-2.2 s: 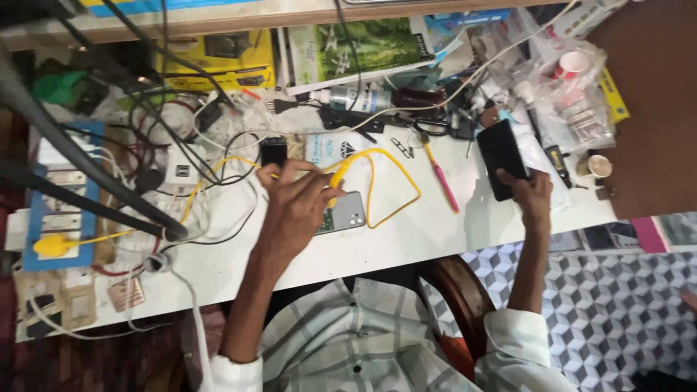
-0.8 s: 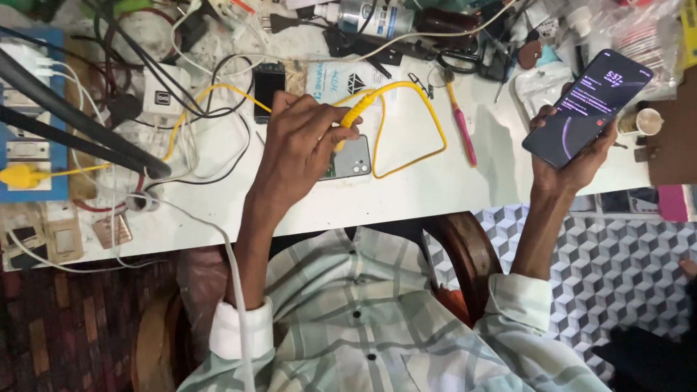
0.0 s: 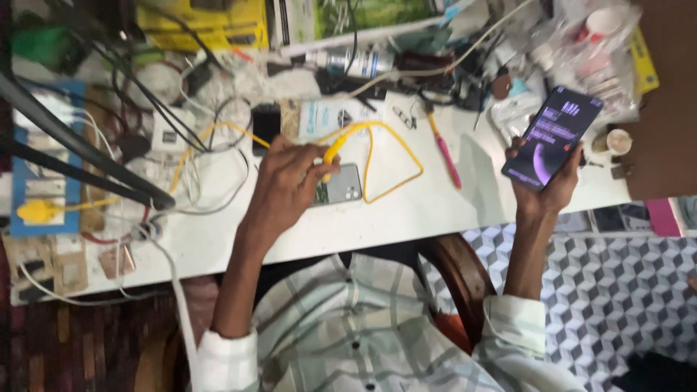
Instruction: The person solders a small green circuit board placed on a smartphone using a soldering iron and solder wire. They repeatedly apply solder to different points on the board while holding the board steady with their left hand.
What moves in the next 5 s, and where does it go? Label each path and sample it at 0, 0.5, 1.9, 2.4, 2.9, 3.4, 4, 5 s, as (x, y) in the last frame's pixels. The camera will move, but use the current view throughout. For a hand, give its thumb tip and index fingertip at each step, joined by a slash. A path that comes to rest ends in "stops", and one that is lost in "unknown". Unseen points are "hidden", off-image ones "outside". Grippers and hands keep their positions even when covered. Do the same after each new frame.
black smartphone: (552, 138) (549, 136) (538, 104) stops
yellow soldering iron: (329, 157) (335, 150) (324, 173) (326, 156) (369, 170) (416, 189) (425, 198) (412, 199)
small screwdriver with white cap: hidden hidden hidden hidden hidden (270, 183) hidden (283, 197)
left hand: (331, 164)/(331, 158) (338, 167)/(329, 159) (325, 180)/(320, 168) (333, 169)/(325, 158) (366, 185)/(357, 175) (376, 233)/(374, 202) (279, 223)/(290, 207) (294, 199)/(291, 184)
right hand: (586, 145)/(554, 119) (586, 139)/(548, 121) (690, 61)/outside (333, 245)/(349, 198) (362, 203)/(376, 179) (427, 182)/(419, 186) (429, 188)/(433, 196) (426, 186)/(407, 196)

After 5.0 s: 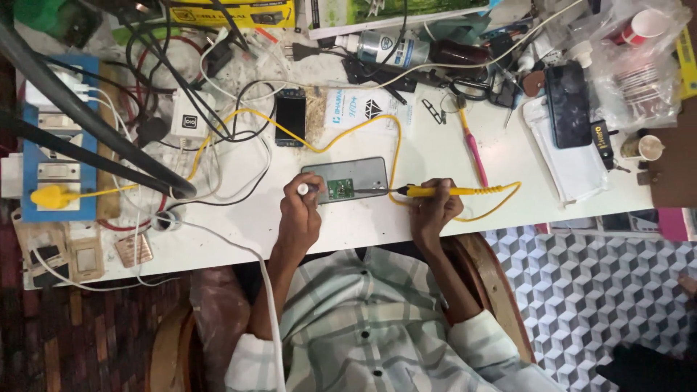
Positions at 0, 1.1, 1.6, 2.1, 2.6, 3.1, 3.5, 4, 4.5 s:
yellow soldering iron: (431, 192) (410, 179) (406, 186) (408, 185) (403, 193) (409, 201) (424, 196) (429, 205) (427, 204)
small screwdriver with white cap: (306, 189) (304, 193) (306, 194) (303, 193) (306, 193) (301, 194) (292, 190) (301, 178) (306, 177)
left hand: (311, 188)/(309, 173) (304, 198)/(299, 172) (308, 195)/(299, 168) (309, 196)/(296, 165) (312, 196)/(305, 168) (306, 198)/(304, 167) (302, 190)/(298, 169) (304, 184)/(306, 157) (308, 185)/(310, 159)
right hand: (448, 179)/(426, 188) (390, 168)/(393, 171) (383, 180)/(382, 171) (392, 179)/(391, 163) (388, 185)/(390, 170) (389, 182)/(393, 192) (420, 181)/(415, 188) (431, 189)/(425, 198) (420, 188)/(417, 195)

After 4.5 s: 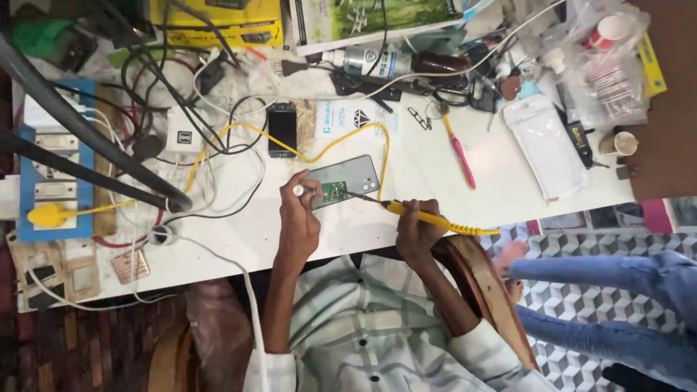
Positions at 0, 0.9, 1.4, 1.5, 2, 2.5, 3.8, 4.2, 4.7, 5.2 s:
yellow soldering iron: (418, 215) (418, 200) (419, 201) (420, 204) (419, 202) (426, 200) (403, 204) (380, 195) (418, 206) (417, 207)
small screwdriver with white cap: (302, 191) (305, 214) (309, 214) (306, 216) (305, 213) (303, 213) (302, 213) (304, 214) (295, 209) (293, 210)
left hand: (302, 199)/(304, 173) (309, 211)/(312, 192) (313, 213)/(318, 196) (312, 211)/(318, 193) (309, 211)/(315, 194) (306, 210)/(313, 195) (306, 210)/(311, 191) (308, 211)/(315, 196) (300, 208)/(304, 192) (300, 208)/(302, 194)
right hand: (411, 200)/(408, 207) (427, 187)/(416, 194) (425, 191)/(417, 199) (425, 192)/(418, 198) (425, 192)/(415, 200) (439, 193)/(425, 200) (400, 190)/(400, 197) (364, 182)/(367, 182) (425, 194)/(415, 202) (422, 195)/(413, 203)

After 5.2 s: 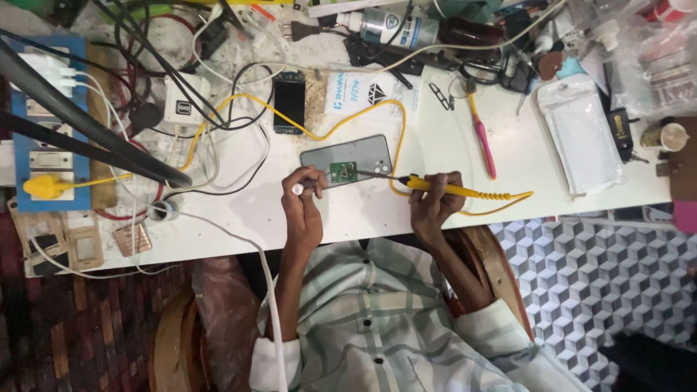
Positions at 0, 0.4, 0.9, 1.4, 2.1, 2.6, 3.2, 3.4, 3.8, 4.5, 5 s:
yellow soldering iron: (436, 187) (434, 188) (415, 174) (418, 189) (421, 187) (417, 170) (416, 173) (448, 178) (473, 174) (465, 177) (441, 184)
small screwdriver with white cap: (302, 187) (304, 187) (309, 192) (314, 193) (319, 216) hidden hidden hidden hidden hidden (311, 170)
left hand: (310, 186)/(311, 170) (310, 187)/(312, 172) (313, 188)/(319, 176) (318, 194)/(322, 184) (325, 206)/(324, 198) (348, 187)/(345, 153) (344, 188)/(338, 165) (349, 190)/(341, 160) (352, 196)/(343, 162) (347, 190)/(340, 157) (319, 184)/(325, 157)
right hand: (442, 175)/(431, 183) (441, 177)/(430, 186) (409, 166)/(408, 157) (419, 173)/(414, 169) (409, 171)/(410, 178) (408, 157)/(409, 167) (407, 157)/(410, 173) (448, 157)/(444, 169) (485, 157)/(468, 170) (477, 160)/(464, 172) (445, 167)/(435, 181)

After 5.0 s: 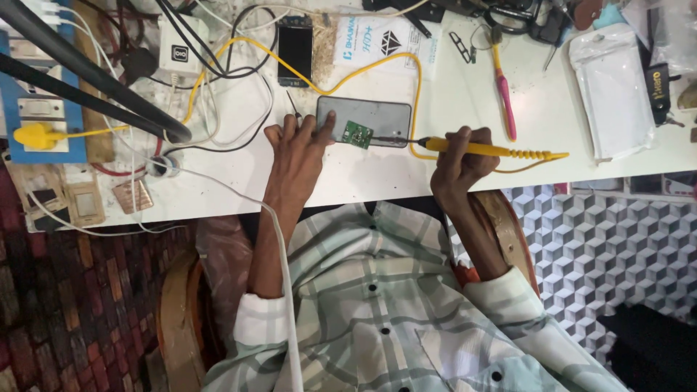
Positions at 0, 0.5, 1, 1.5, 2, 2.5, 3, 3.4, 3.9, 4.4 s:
yellow soldering iron: (457, 147) (463, 134) (458, 116) (456, 121) (473, 142) (466, 151) (455, 155) (456, 154) (446, 162) (423, 144)
small screwdriver with white cap: (297, 115) (297, 115) (297, 115) (297, 115) (317, 127) (326, 120) (344, 116) (340, 113) (341, 117) (321, 115)
left hand: (325, 144)/(331, 115) (331, 155)/(345, 129) (329, 158)/(351, 137) (336, 153)/(346, 122) (313, 130)/(297, 119) (321, 124)/(319, 91) (344, 140)/(328, 104) (341, 143)/(328, 110) (342, 146)/(336, 112) (339, 144)/(319, 105)
right hand: (463, 127)/(450, 144) (472, 113)/(459, 129) (462, 93)/(453, 111) (464, 102)/(453, 116) (483, 137)/(471, 135) (480, 143)/(465, 144) (469, 146)/(458, 148) (467, 144)/(456, 147) (446, 144)/(444, 156) (404, 130)/(412, 137)

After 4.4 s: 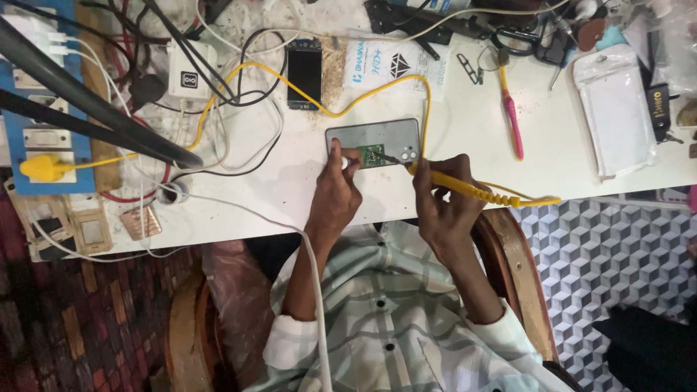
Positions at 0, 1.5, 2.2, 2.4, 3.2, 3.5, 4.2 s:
yellow soldering iron: (438, 179) (470, 187) (469, 185) (468, 186) (464, 193) (452, 190) (478, 183)
right hand: (420, 165)/(427, 172) (473, 172)/(462, 176) (470, 172)/(460, 179) (470, 171)/(459, 179) (464, 175)/(454, 182) (444, 172)/(442, 177) (480, 169)/(470, 171)

